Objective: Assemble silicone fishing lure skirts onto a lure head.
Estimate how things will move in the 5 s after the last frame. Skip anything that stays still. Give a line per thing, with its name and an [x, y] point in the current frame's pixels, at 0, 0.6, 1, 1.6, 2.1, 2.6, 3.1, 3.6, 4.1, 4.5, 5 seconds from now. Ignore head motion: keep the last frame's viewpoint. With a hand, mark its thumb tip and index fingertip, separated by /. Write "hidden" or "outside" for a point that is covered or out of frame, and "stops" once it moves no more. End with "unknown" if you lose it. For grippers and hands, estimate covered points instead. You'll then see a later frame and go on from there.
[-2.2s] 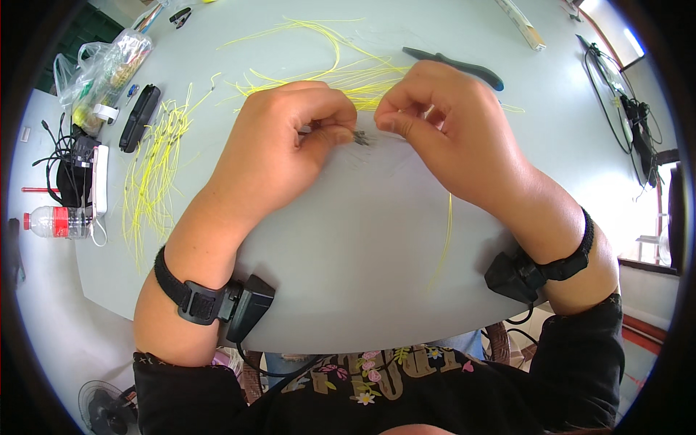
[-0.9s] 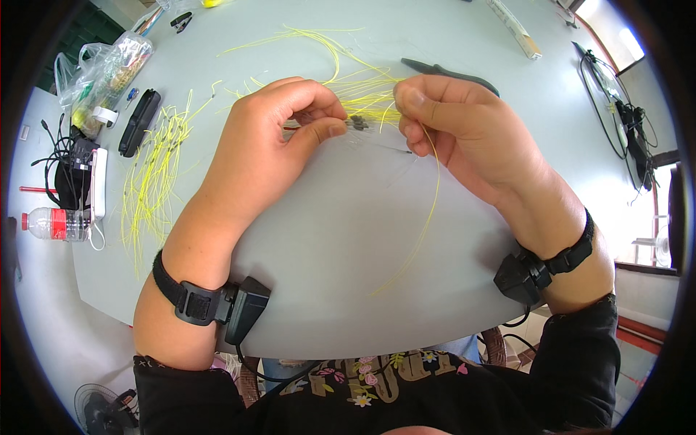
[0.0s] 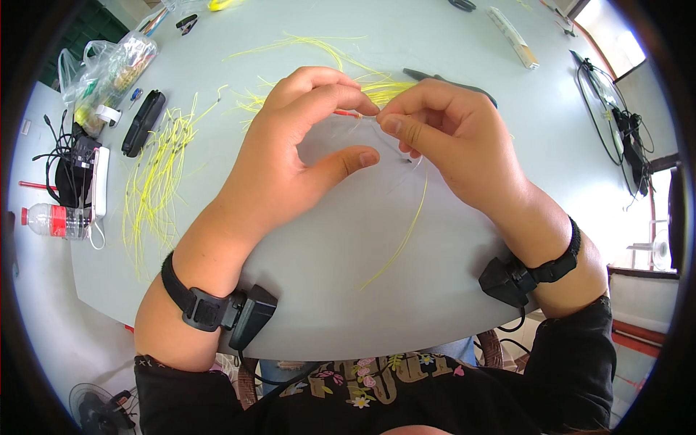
black pliers with blue-tipped handles: [438, 78] [442, 84] [443, 86] [459, 46] [414, 98] [396, 97] [389, 102] [389, 105] [391, 115] [391, 114] [389, 107]
bunch of dark beads on wires with red tag: [362, 115] [372, 136] [366, 131] [356, 138] [342, 162] [329, 157] [355, 153] [355, 159] [364, 174] [364, 154] [352, 156]
thin yellow strand: [421, 207] [416, 194] [415, 197] [365, 172] [242, 162] [236, 146] [277, 154] [267, 156] [279, 164] [251, 167] [225, 137]
left hand: [366, 149]/[369, 106] [353, 137]/[355, 133] [350, 120]/[352, 127] [308, 86]/[330, 95] [303, 75]/[312, 103] [302, 82]/[317, 89] [310, 89]/[328, 104] [314, 95]/[333, 108] [329, 116]/[339, 91] [337, 105]/[340, 98] [300, 87]/[320, 83]
right hand: [391, 124]/[387, 122] [414, 100]/[408, 94] [454, 99]/[472, 96] [463, 74]/[473, 70] [430, 125]/[449, 127] [404, 127]/[430, 120] [407, 129]/[430, 125] [404, 131]/[430, 128] [412, 134]/[432, 128] [414, 135]/[431, 130] [402, 135]/[428, 130]

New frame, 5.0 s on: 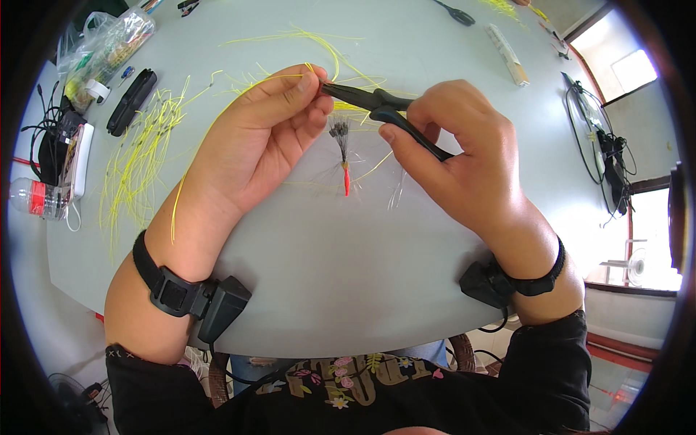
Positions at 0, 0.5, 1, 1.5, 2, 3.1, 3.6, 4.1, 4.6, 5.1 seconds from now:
black pliers with blue-tipped handles: [387, 107] [387, 112] [387, 114] [386, 115] [382, 118] [380, 127] [384, 126] [385, 136] [393, 116] [390, 110]
bunch of dark beads on wires with red tag: [344, 152] [346, 153] [345, 153] [345, 151] [344, 152] [361, 156] [360, 151] [370, 87] [348, 146] [348, 146]
left hand: [299, 78]/[320, 76] [302, 76]/[321, 74] [307, 74]/[322, 72] [306, 79]/[322, 69] [308, 79]/[324, 68] [315, 82]/[335, 86] [307, 81]/[333, 87] [298, 68]/[325, 74] [246, 49]/[259, 50] [222, 54]/[216, 50]
right hand: [396, 135]/[422, 133] [392, 137]/[424, 138] [392, 137]/[423, 139] [394, 138]/[427, 144] [392, 139]/[425, 152] [383, 146]/[394, 156] [385, 145]/[395, 152] [386, 154]/[395, 157] [389, 136]/[386, 139] [381, 129]/[379, 131]

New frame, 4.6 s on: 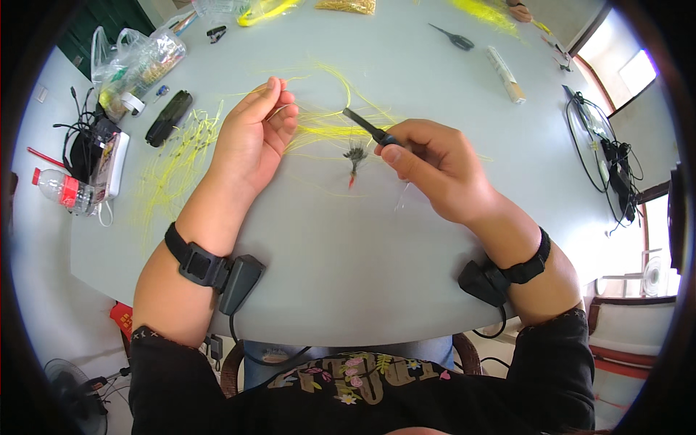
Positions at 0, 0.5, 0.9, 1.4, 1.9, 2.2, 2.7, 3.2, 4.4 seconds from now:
black pliers with blue-tipped handles: [386, 139] [403, 142] [401, 138] [389, 138] [421, 104] [442, 90] [448, 110] [432, 105] [432, 105]
bunch of dark beads on wires with red tag: [355, 164] [355, 164] [349, 152] [357, 162] [331, 130] [326, 125] [329, 126] [331, 128] [336, 131]
left hand: [272, 83]/[282, 84] [252, 86]/[246, 81] [351, 150]/[358, 126] [356, 162]/[360, 152] [330, 123]/[339, 123] [325, 114]/[332, 121] [327, 115]/[331, 123] [330, 115]/[331, 125] [337, 119]/[337, 127]
right hand: [387, 156]/[387, 158] [380, 150]/[380, 152] [383, 141]/[379, 149] [382, 145]/[380, 149] [414, 115]/[436, 120] [436, 95]/[453, 101] [456, 118]/[459, 118] [436, 124]/[432, 122] [424, 123]/[421, 120]

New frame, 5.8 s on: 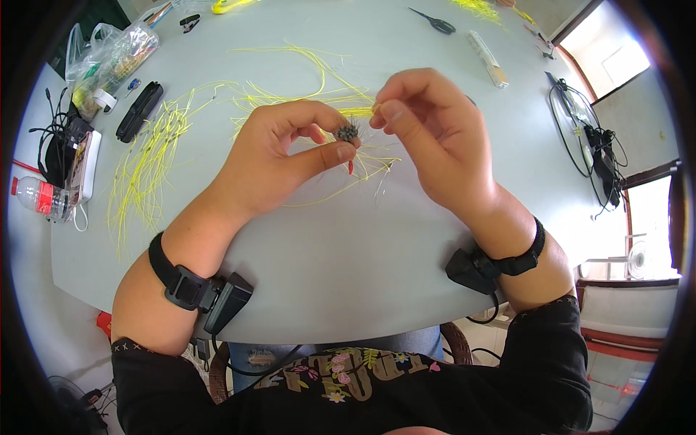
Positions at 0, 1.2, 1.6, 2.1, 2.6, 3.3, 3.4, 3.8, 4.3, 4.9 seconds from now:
bunch of dark beads on wires with red tag: [348, 145] [333, 130] [333, 135] [338, 135] [337, 130] [342, 127] stops
thin yellow strand: [364, 122] hidden [397, 212] [392, 207] [396, 210] [398, 212] stops
left hand: [345, 154]/[347, 144] [330, 122]/[325, 128] [338, 134]/[327, 136] [340, 139]/[329, 139] stops
right hand: [388, 113]/[383, 104] [438, 79]/[424, 72] [377, 133]/[370, 122] [379, 123]/[371, 108] [370, 138]/[377, 110] [366, 141]/[367, 115] [366, 141]/[365, 117] [367, 141]/[363, 118] [364, 142]/[363, 124] [363, 143]/[365, 118]

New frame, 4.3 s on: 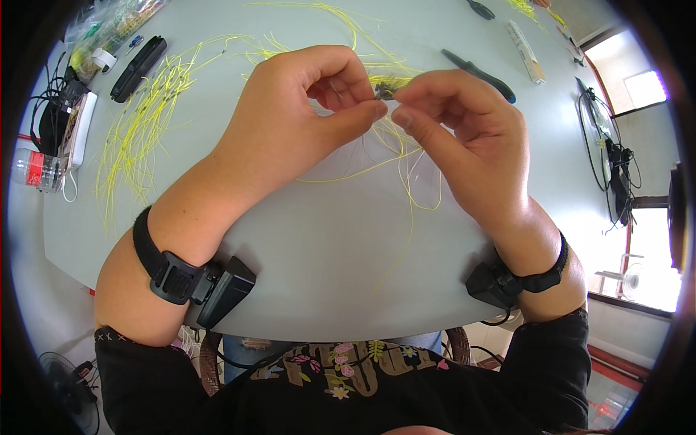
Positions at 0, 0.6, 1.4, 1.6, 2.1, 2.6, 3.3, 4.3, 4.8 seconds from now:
bunch of dark beads on wires with red tag: [377, 94] [380, 95] [379, 96] [380, 96] [380, 97] [381, 98] [382, 99] [379, 100] [356, 75]
right hand: [404, 117]/[406, 97] [403, 118]/[409, 90] [403, 120]/[408, 105] [401, 121]/[407, 99] [400, 123]/[407, 105] [400, 123]/[408, 106] [400, 119]/[404, 100] [415, 110]/[416, 102] [448, 80]/[442, 78]

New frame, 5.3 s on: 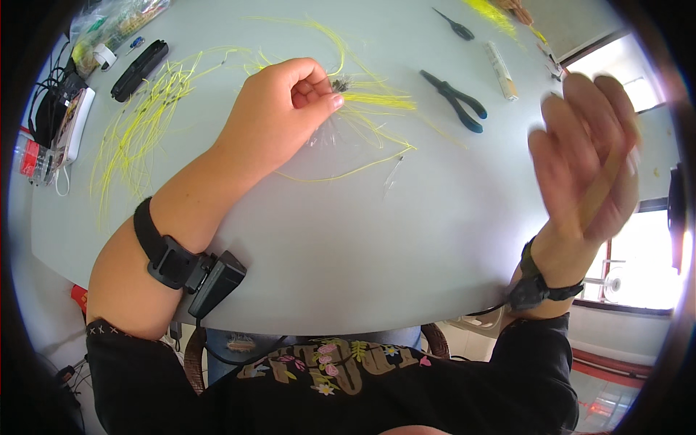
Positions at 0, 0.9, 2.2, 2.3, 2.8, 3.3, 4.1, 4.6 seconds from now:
bunch of dark beads on wires with red tag: [335, 88] [338, 91] [336, 90] [336, 89] [350, 101] [345, 107] [352, 127] [353, 137]
thin yellow strand: [423, 201] [443, 212] stops
thin yellow strand: [435, 127] hidden [433, 110] [434, 107] [633, 122] [561, 226] hidden hidden
left hand: [339, 99]/[323, 102] [342, 105]/[326, 107] [335, 99]/[321, 103] [336, 100]/[320, 103] [354, 107]/[338, 106] [358, 96]/[343, 104] [355, 112]/[351, 116] [360, 124]/[353, 127]
right hand: [619, 139]/[615, 143] [423, 171]/[421, 157] [464, 127]/[464, 127] [464, 122]/[462, 123] [627, 181]/[637, 171] [657, 166]/[667, 174] [410, 119]/[403, 95] [405, 121]/[411, 94]

